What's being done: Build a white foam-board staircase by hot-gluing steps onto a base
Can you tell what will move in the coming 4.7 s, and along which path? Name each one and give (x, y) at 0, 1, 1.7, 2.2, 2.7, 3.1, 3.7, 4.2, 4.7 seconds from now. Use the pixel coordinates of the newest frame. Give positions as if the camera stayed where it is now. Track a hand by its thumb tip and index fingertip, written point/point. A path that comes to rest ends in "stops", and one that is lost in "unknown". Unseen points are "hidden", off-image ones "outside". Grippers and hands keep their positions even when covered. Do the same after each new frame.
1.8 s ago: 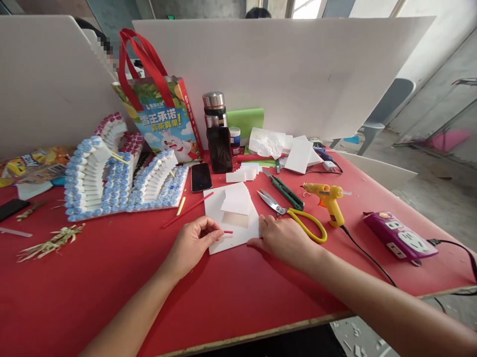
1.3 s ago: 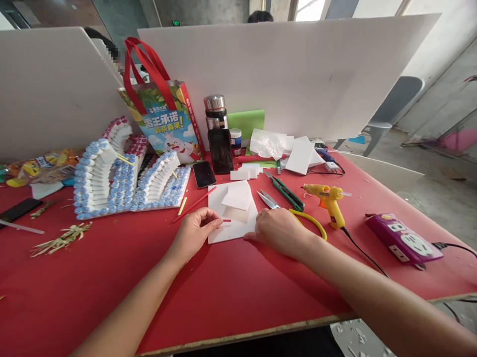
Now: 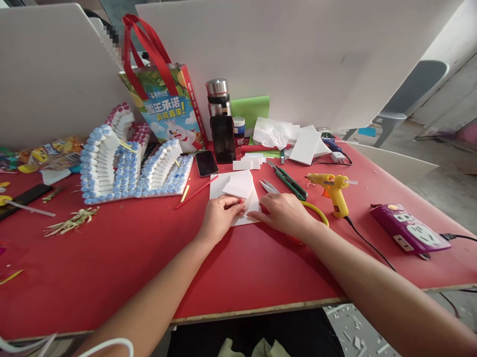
short red stick: (242, 201) (244, 203) (244, 204) (243, 203) (244, 203) (236, 203) (235, 202) (232, 198) (229, 193)
red and yellow handled scissors: (276, 192) (276, 192) (276, 192) (276, 192) (276, 192) (277, 202) (285, 201) (255, 179) (244, 201)
left hand: (246, 205)/(246, 209) (249, 206)/(251, 207) (245, 207)/(248, 211) (245, 207)/(248, 212) (248, 208)/(250, 212) (239, 201)/(243, 202) (236, 201)/(240, 204) (235, 200)/(242, 202) (232, 201)/(234, 209)
right hand: (251, 213)/(268, 212) (252, 210)/(268, 211) (254, 211)/(269, 212) (253, 211)/(269, 212) (281, 208)/(290, 206) (294, 219)/(292, 206) (300, 213)/(294, 201) (260, 195)/(265, 173) (255, 241)/(252, 199)

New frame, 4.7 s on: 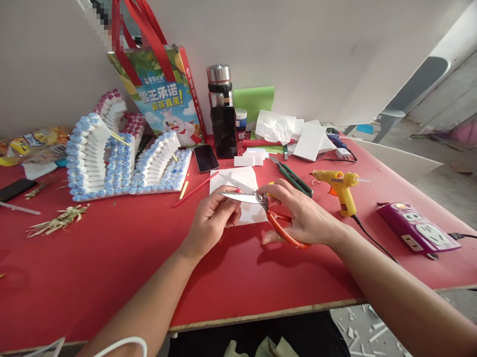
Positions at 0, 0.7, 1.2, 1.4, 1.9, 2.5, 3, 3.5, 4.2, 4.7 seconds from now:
short red stick: (235, 190) (240, 194) (240, 194) (240, 195) hidden hidden (237, 195) (244, 205) (245, 202) (245, 202)
red and yellow handled scissors: (265, 201) (267, 204) (266, 203) (267, 204) (268, 205) (269, 205) (280, 186) (288, 194) (284, 195) (284, 198)
left hand: (239, 198)/(240, 208) (241, 198)/(236, 218) (240, 197)/(238, 217) (241, 197)/(239, 218) (243, 199)/(238, 220) (243, 200)/(238, 219) (244, 199)/(248, 201) (252, 208)/(249, 211) (249, 205)/(251, 202) (251, 204)/(251, 202)
right hand: (263, 242)/(258, 196) (265, 245)/(260, 199) (265, 248)/(258, 197) (264, 248)/(258, 198) (266, 241)/(261, 200) (266, 232)/(262, 201) (270, 201)/(276, 190) (287, 199)/(296, 203) (281, 201)/(295, 202) (262, 209)/(276, 218)

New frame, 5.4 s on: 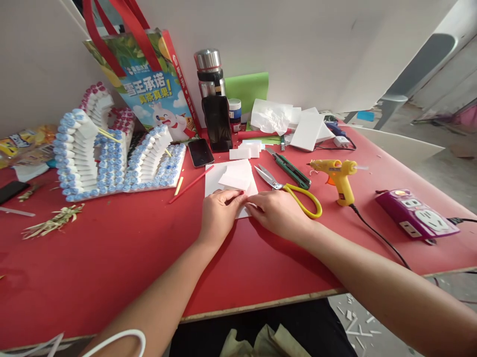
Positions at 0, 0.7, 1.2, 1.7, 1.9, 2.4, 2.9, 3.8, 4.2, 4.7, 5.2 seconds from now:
yellow hot glue gun: (338, 175) (338, 175) (338, 175) (339, 172) (349, 169) (301, 188) (282, 194) stops
right hand: (251, 205)/(258, 214) (261, 207)/(272, 218) (339, 186)/(351, 180) (329, 182)/(337, 188) (333, 180)/(332, 177) (294, 198)/(293, 213) (279, 202)/(292, 222) (276, 200)/(291, 223) stops

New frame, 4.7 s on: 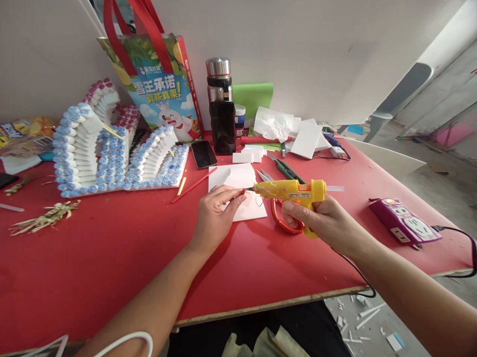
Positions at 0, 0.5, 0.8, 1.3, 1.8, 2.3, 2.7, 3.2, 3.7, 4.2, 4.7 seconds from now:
yellow hot glue gun: (295, 193) (296, 193) (295, 193) (298, 195) (305, 226) (289, 241) (286, 237) (284, 237) (284, 237) (284, 238) (289, 240)
left hand: (245, 197)/(248, 197) (246, 197)/(251, 197) (247, 197)/(251, 198) (247, 195)/(248, 197) (239, 188)/(242, 190) (239, 191)/(239, 192) stops
right hand: (284, 203)/(294, 224) (284, 201)/(295, 223) (284, 202)/(295, 224) (287, 204)/(296, 225) (288, 236)/(294, 230) (282, 240)/(284, 233) (278, 238)/(282, 230) (277, 239)/(282, 229) (277, 238)/(282, 231) (276, 238)/(282, 232) (280, 238)/(282, 231)

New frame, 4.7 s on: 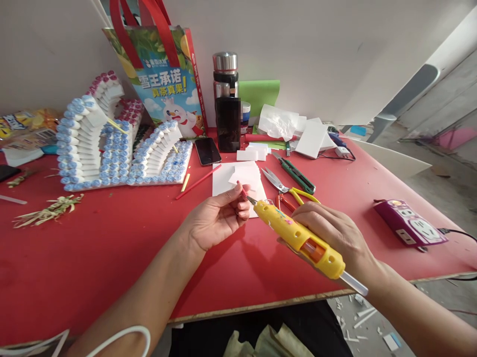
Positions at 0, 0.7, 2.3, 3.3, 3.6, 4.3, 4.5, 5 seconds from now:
short red stick: (241, 189) (241, 189) (253, 197) (249, 194) stops
yellow hot glue gun: (298, 238) (297, 237) hidden (351, 182) stops
left hand: (243, 187)/(244, 187) (243, 187)/(246, 188) (257, 201)/(258, 199) (251, 198)/(254, 196) (251, 199)/(253, 196) (253, 197)/(255, 195) stops

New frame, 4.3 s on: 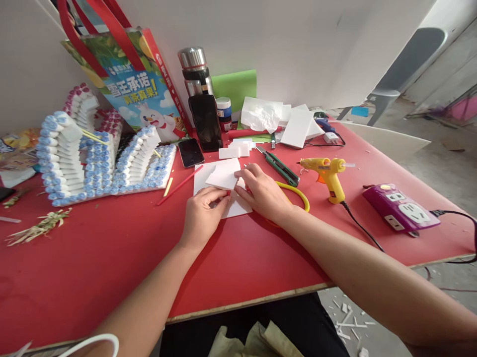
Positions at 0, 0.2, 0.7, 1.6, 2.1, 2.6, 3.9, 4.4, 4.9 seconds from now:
left hand: (230, 198)/(233, 195) (230, 197)/(233, 195) (231, 196)/(234, 196) (228, 197)/(232, 197) (229, 196)/(233, 196) (228, 197)/(233, 196) (227, 200)/(232, 197) (224, 199)/(230, 197) (199, 198)/(193, 189)
right hand: (238, 186)/(236, 178) (238, 186)/(236, 179) (238, 186)/(236, 179) (250, 188)/(231, 177) (249, 189)/(229, 189) (247, 189)/(224, 190) (244, 190)/(226, 191) (254, 183)/(232, 172) (255, 181)/(247, 179)

